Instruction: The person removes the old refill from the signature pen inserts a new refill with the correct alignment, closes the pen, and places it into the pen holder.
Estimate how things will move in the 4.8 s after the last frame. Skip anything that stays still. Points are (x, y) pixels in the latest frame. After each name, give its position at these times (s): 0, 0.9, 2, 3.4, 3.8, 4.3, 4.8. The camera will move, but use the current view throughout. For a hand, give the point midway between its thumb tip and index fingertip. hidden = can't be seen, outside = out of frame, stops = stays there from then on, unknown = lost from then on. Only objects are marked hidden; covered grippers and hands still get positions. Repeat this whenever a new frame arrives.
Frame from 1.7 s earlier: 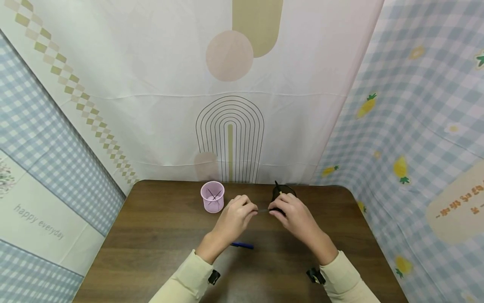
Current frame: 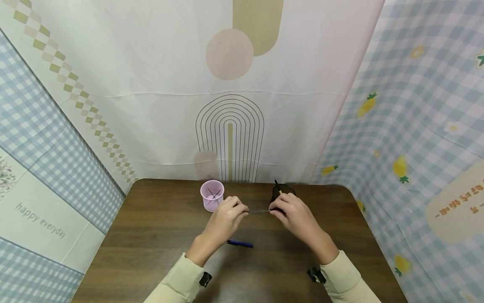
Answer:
thin pen refill: (256, 211) (252, 212) (250, 218) (249, 226) stops
left hand: (249, 212) (245, 213) (245, 219) (244, 226) stops

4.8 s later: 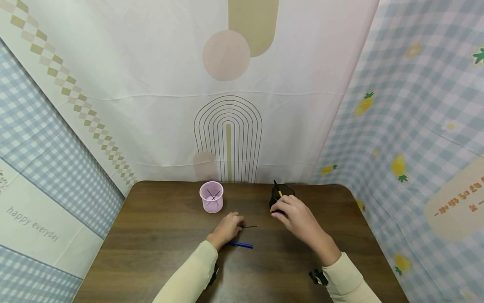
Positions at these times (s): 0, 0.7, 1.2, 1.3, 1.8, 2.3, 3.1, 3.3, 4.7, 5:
left hand: (244, 227) (245, 226) (246, 221) (246, 219) (245, 215) (240, 206) (226, 198) (220, 196) (217, 190) (216, 192)

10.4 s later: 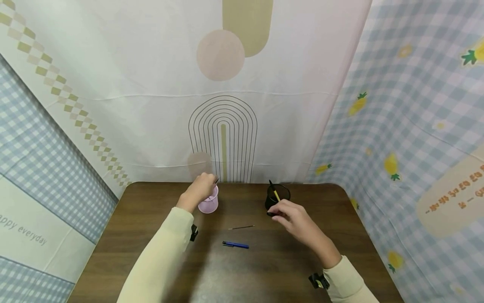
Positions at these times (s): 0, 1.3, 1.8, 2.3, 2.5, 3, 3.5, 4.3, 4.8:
thin pen refill: (216, 183) (233, 189) (239, 196) (249, 201) (251, 204) (256, 206) (258, 208) (260, 210) hidden
left hand: (216, 187) (233, 192) (238, 197) (247, 201) (250, 203) (252, 204) (254, 207) (258, 210) (261, 212)
right hand: (272, 216) (274, 211) (273, 206) (273, 205) (273, 205) (272, 207) (270, 209) stops

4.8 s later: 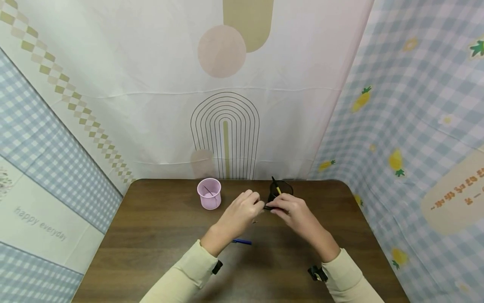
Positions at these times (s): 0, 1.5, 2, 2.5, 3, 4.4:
left hand: (263, 209) (252, 208) (252, 207) (255, 208) stops

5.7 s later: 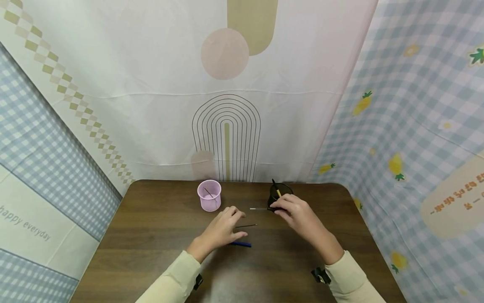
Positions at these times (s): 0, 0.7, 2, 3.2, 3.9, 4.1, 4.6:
blue pen barrel: (240, 243) (240, 243) (242, 246) (243, 224) (242, 212) (242, 210) (243, 208)
left hand: (248, 225) (246, 240) (241, 243) (240, 224) (241, 213) (241, 211) (242, 209)

